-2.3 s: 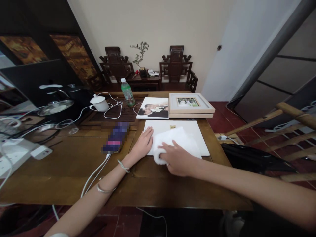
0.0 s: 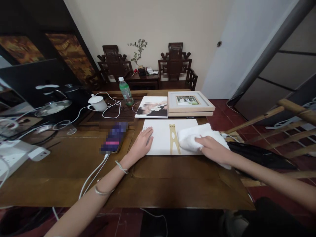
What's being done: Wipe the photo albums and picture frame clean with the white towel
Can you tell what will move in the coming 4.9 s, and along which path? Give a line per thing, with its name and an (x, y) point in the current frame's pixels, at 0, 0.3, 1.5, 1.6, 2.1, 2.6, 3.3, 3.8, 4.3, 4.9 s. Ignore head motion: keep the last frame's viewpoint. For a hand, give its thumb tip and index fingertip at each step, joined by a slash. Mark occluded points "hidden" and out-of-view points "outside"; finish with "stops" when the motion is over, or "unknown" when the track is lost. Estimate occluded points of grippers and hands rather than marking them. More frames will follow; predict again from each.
white towel: (200, 138) (200, 140) (198, 136) (195, 130) (193, 124) (205, 148) (194, 128) (204, 153) (191, 123) (184, 147)
right hand: (202, 148)/(200, 149) (203, 153)/(199, 153) (199, 145)/(197, 146) (194, 137)/(193, 138) (191, 129)/(188, 130) (207, 156)/(207, 157) (191, 139)/(188, 139) (212, 165)/(207, 167) (183, 127)/(178, 127) (184, 165)/(176, 168)

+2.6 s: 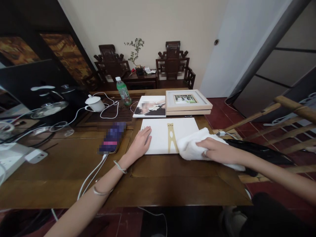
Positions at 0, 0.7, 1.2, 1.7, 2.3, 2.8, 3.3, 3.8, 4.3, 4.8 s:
white towel: (202, 146) (192, 126) (202, 150) (189, 122) (182, 145) (175, 120) (179, 143) (173, 125) (175, 144) (170, 126)
right hand: (205, 154)/(204, 155) (190, 137)/(186, 138) (210, 162)/(205, 164) (181, 126)/(176, 126) (182, 163)/(174, 166) (170, 129)/(165, 130) (176, 163)/(167, 166) (168, 135)/(163, 136) (169, 166)/(159, 162) (165, 137)/(161, 138)

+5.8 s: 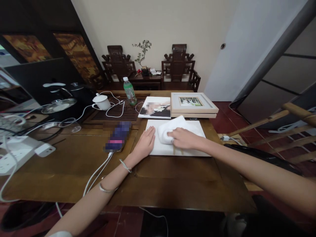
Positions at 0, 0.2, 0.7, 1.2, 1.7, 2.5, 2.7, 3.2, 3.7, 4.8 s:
white towel: (174, 129) (172, 123) (177, 122) (206, 142) (198, 130) (207, 150) (202, 136) (203, 132) (204, 131) (198, 127)
right hand: (175, 140)/(171, 141) (163, 126)/(159, 126) (172, 122)/(167, 123) (207, 160)/(199, 161) (198, 140)/(195, 142) (213, 171)/(205, 174) (206, 148)/(203, 151) (201, 144)/(195, 145) (206, 142)/(201, 143) (195, 138)/(190, 138)

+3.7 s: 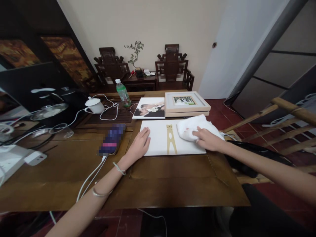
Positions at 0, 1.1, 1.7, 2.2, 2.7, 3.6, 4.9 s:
white towel: (197, 129) (191, 125) (198, 143) (192, 127) (171, 145) (157, 140) (193, 129)
left hand: (150, 138)/(152, 131) (150, 138)/(151, 131) (150, 138)/(152, 131) (150, 138)/(152, 131) (148, 138)/(152, 130) (133, 128)/(141, 121) (150, 138)/(151, 131)
right hand: (199, 140)/(195, 141) (189, 136)/(184, 136) (198, 161)/(189, 162) (183, 133)/(178, 133) (169, 167)/(159, 166) (154, 160)/(147, 161) (196, 142)/(184, 141)

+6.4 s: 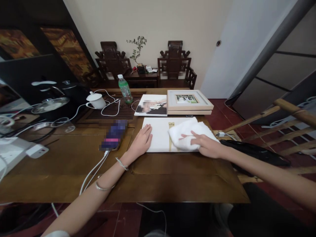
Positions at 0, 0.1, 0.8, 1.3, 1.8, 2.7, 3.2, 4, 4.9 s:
white towel: (191, 134) (191, 126) (202, 148) (193, 125) (171, 135) (196, 125) (204, 141) (196, 133) (204, 130)
left hand: (152, 135)/(154, 128) (152, 135)/(153, 128) (152, 135)/(154, 128) (152, 135)/(153, 128) (150, 134)/(154, 128) (151, 135)/(153, 128) (151, 135)/(153, 128) (151, 135)/(154, 128) (150, 132)/(147, 125)
right hand: (202, 148)/(189, 151) (198, 137)/(189, 139) (212, 171)/(198, 172) (198, 136)/(190, 137) (171, 153)/(159, 154) (198, 138)/(187, 136) (214, 157)/(200, 156) (201, 149)/(187, 148) (202, 139)/(198, 140)

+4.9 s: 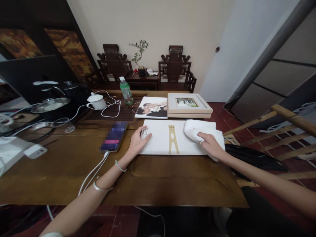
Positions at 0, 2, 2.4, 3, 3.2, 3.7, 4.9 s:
white towel: (203, 134) (219, 147) (209, 112) (202, 140) stops
dark bridal photo panel with white back and stand: (173, 137) (172, 166) (152, 168) (142, 148) (143, 147) (142, 145) (149, 120)
left hand: (150, 134)/(147, 128) (152, 201)/(151, 177) (133, 203)/(135, 184) (137, 176)/(132, 162) (138, 174)/(133, 161) (138, 169)/(134, 158) (149, 124)/(145, 124)
right hand: (201, 142)/(198, 143) (210, 123)/(200, 125) (212, 126)/(210, 124) (173, 119)/(172, 120) (162, 117)/(161, 115) (158, 115)/(156, 113) (159, 111)/(155, 109)

